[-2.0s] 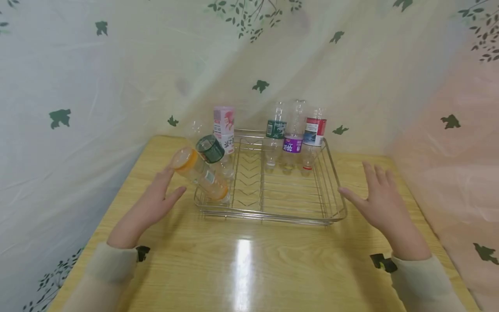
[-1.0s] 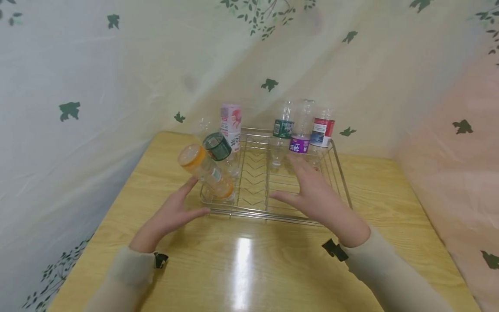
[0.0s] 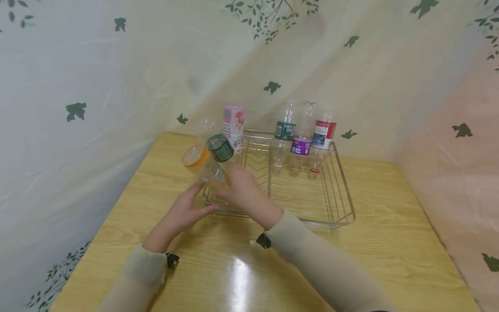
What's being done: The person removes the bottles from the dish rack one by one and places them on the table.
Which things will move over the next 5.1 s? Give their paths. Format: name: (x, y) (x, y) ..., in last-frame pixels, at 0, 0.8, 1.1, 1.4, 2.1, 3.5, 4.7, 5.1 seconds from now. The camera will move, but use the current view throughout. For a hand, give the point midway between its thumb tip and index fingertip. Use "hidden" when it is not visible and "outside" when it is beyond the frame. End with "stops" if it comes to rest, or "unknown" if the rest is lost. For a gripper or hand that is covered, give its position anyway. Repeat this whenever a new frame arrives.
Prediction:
orange-label plastic bottle: (211, 171) (213, 168) (222, 159) (232, 157) (266, 172) (277, 206) (279, 205) (271, 199)
left hand: (213, 191) (215, 190) (211, 190) (211, 189) (211, 187) (273, 206) (268, 204) (260, 200)
right hand: (217, 178) (215, 177) (221, 172) (233, 173) (275, 182) (296, 211) (299, 205) (314, 199)

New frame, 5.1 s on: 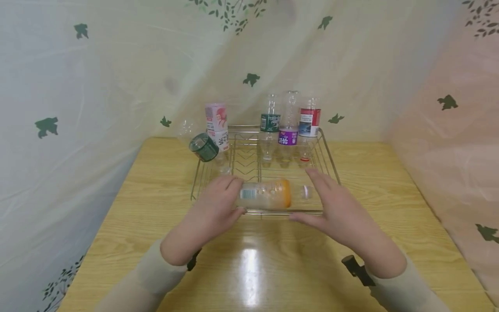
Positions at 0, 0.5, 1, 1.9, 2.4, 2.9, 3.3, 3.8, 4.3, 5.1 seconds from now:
orange-label plastic bottle: (257, 195) (239, 174) (201, 163) (158, 160) stops
left hand: (245, 197) (225, 185) (194, 175) (159, 169) (160, 167) (162, 166) (164, 165) (164, 168) (165, 169) (150, 152)
right hand: (299, 191) (332, 185) (338, 190) (334, 191) stops

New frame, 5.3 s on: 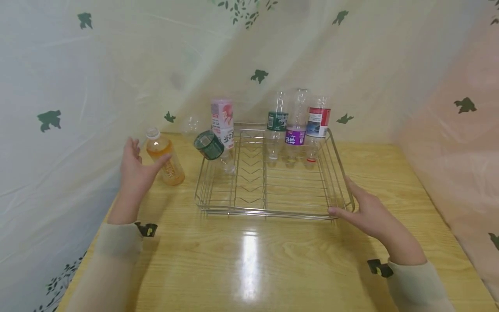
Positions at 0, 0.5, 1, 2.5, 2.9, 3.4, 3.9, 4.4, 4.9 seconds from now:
left hand: (150, 144) (145, 135) (155, 133) (202, 147) (207, 149) (212, 150) (214, 149) (214, 146) (217, 144)

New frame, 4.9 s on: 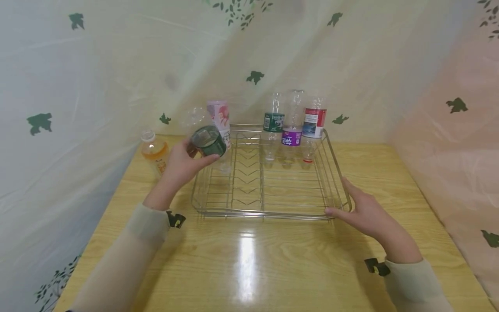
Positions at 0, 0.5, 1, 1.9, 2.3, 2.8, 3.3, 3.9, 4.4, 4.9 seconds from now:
clear bottle with dark green and red label: (209, 141) (211, 141) (214, 141) (235, 147) (243, 152) (251, 162) (259, 170) (263, 177) (265, 183) (272, 188)
left hand: (214, 146) (216, 146) (219, 146) (237, 152) (244, 157) (252, 165) (256, 172) (260, 178) (263, 182) (267, 185)
right hand: (336, 193) (336, 193) (338, 192) (342, 186) (341, 182) (336, 181) (327, 181) (309, 184) (294, 190) (287, 193)

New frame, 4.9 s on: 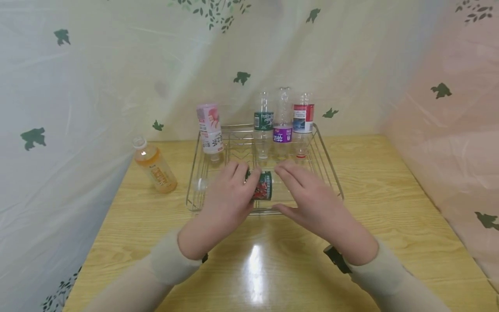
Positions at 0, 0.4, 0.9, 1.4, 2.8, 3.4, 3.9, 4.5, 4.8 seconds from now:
clear bottle with dark green and red label: (260, 185) (265, 187) (268, 188) (273, 185) (329, 160) (345, 154) (352, 153) (357, 155) (357, 157)
left hand: (257, 183) (262, 182) (264, 182) (263, 185) (214, 187) (208, 192) (203, 193) stops
right hand: (275, 188) (275, 190) (275, 191) (283, 187) (337, 166) (350, 161) (354, 160) stops

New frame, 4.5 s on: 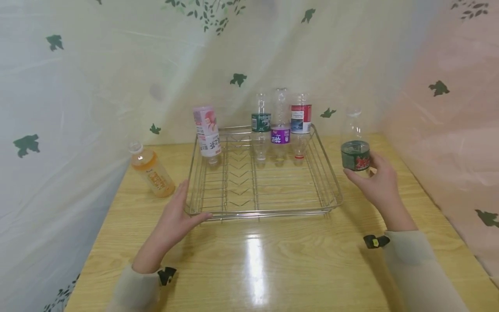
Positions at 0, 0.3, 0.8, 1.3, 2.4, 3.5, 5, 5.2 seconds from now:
clear bottle with dark green and red label: (356, 155) (356, 156) (356, 161) (355, 166) stops
right hand: (353, 161) (353, 163) (353, 165) (350, 170) (366, 159) (368, 140) (323, 144) (319, 143)

